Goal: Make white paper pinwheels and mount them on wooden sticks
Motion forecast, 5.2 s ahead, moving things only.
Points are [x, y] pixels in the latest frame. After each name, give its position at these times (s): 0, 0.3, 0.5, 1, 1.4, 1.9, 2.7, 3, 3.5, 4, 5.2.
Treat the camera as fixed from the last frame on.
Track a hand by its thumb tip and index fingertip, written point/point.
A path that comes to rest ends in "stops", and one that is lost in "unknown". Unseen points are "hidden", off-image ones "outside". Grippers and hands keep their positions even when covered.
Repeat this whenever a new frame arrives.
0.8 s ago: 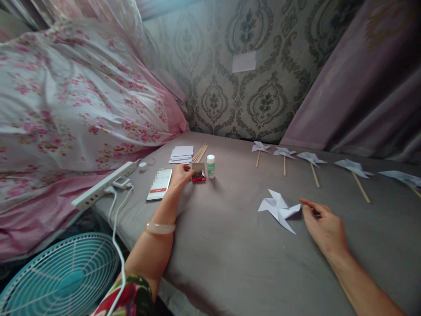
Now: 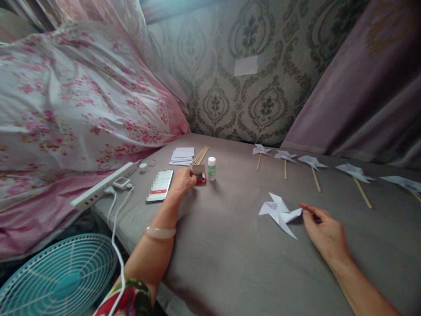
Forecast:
right hand: [304, 212]/[299, 207] [305, 211]/[298, 207] [304, 212]/[298, 207] [304, 212]/[297, 207] [304, 212]/[296, 207] [304, 212]/[297, 207] [312, 211]/[304, 203] [315, 211]/[306, 202] [314, 209]/[305, 199] [310, 208]/[301, 201] [297, 206]/[288, 200]

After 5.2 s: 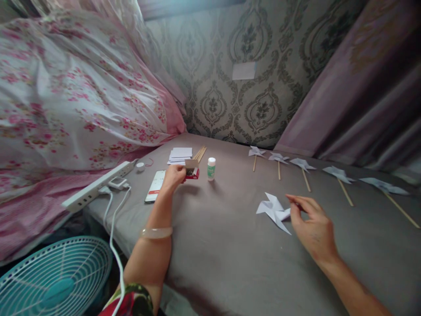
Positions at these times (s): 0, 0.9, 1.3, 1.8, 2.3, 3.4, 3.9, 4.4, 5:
small red box of thumbtacks: hidden [247, 197] [247, 200] [247, 203] [247, 198] [243, 202] [193, 165] [197, 169] [201, 173]
right hand: [293, 204]/[284, 198] [250, 201]/[249, 203] [250, 203]/[249, 204] [251, 203]/[249, 204] [253, 200]/[252, 199] [249, 202]/[249, 202] [252, 201]/[249, 205] [261, 208]/[255, 208] [309, 209]/[301, 209]

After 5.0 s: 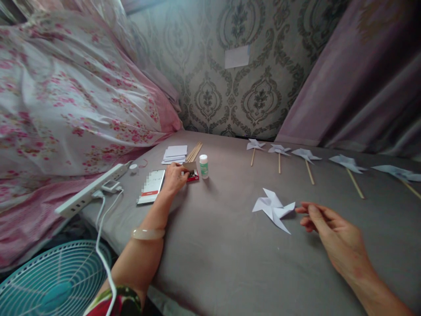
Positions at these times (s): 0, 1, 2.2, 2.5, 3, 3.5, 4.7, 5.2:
white paper pinwheel: [273, 208] [273, 208] [273, 208] [273, 208] [273, 208] [273, 208] [298, 208] [300, 205]
small metal thumbtack: hidden [188, 167] [281, 218] [283, 218] [286, 218] [295, 212] [300, 211] [299, 210]
left hand: [188, 172]/[190, 172] [190, 168]/[190, 171] [277, 218]/[276, 220] [280, 218]/[278, 221] [289, 224]/[284, 220] [278, 206]/[273, 206] [296, 202]/[281, 198] [301, 210]/[295, 204]
right hand: [309, 207]/[301, 207] [304, 208]/[296, 208] [285, 221]/[283, 220] [285, 220]/[284, 222] [290, 219]/[288, 222] [298, 213]/[295, 212] [303, 212]/[300, 212] [304, 211]/[301, 212]

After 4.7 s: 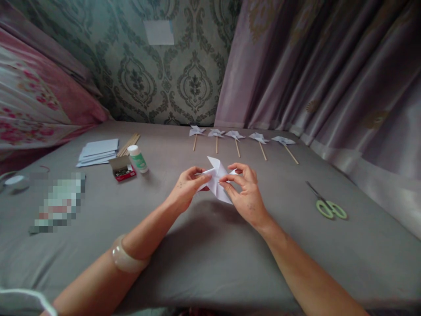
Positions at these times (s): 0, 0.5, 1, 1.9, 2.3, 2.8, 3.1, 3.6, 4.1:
left hand: [215, 175]/[208, 175] [217, 180]/[216, 177] [218, 181]/[217, 177] [217, 181]/[219, 180] [218, 181]/[220, 180] [220, 185]/[222, 181] [219, 186]/[221, 184] [217, 187]/[221, 183] [216, 188]/[222, 184]
right hand: [221, 182]/[220, 182] [222, 181]/[221, 182] [221, 181]/[220, 182] [222, 182]/[220, 182] [222, 182]/[221, 183] [222, 181]/[222, 183] [221, 181]/[227, 174] [219, 182]/[220, 180] [218, 185]/[220, 183]

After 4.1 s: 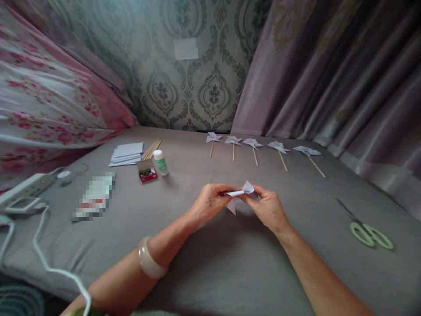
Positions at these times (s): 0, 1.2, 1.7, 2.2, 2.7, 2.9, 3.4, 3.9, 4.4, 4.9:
white paper pinwheel: [238, 194] [235, 195] [235, 196] [233, 195] [234, 192] [234, 191] [231, 194] [241, 190] stops
left hand: [236, 197]/[241, 193] [232, 198]/[234, 197] [232, 198]/[233, 197] [233, 197]/[233, 197] [233, 195]/[232, 196] [233, 192]/[233, 193] [235, 194]/[229, 196] [151, 141]/[152, 144] [155, 152]/[156, 151] [157, 151]/[155, 149]
right hand: [238, 194]/[238, 191] [233, 195]/[235, 199] [232, 195]/[235, 200] [231, 194]/[233, 198] [234, 192]/[233, 193] [236, 191]/[234, 188] [230, 200]/[229, 193] [242, 192]/[244, 188] [245, 191]/[247, 189] [242, 190]/[243, 188]

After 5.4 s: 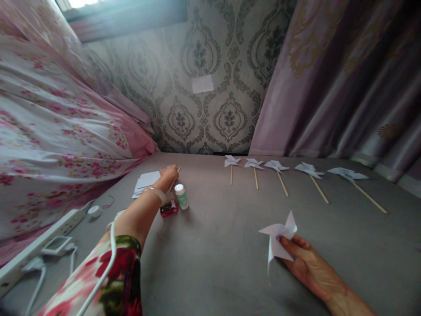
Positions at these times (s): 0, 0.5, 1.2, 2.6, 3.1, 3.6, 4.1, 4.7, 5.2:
white paper pinwheel: [278, 238] [281, 229] [306, 222] [305, 240] [305, 245] [310, 249] [310, 244] [317, 249] [315, 252]
wooden stick: [175, 178] [191, 190] [235, 223] [263, 257] [263, 257] [268, 263] [273, 269] [277, 273] [276, 272]
right hand: [280, 239]/[277, 234] [286, 236]/[281, 228] [312, 230]/[305, 223] [305, 232]/[302, 231] [300, 231]/[302, 237] [309, 238]/[303, 238] [304, 235]/[301, 231] [303, 226]/[305, 237] [307, 234]/[307, 240]

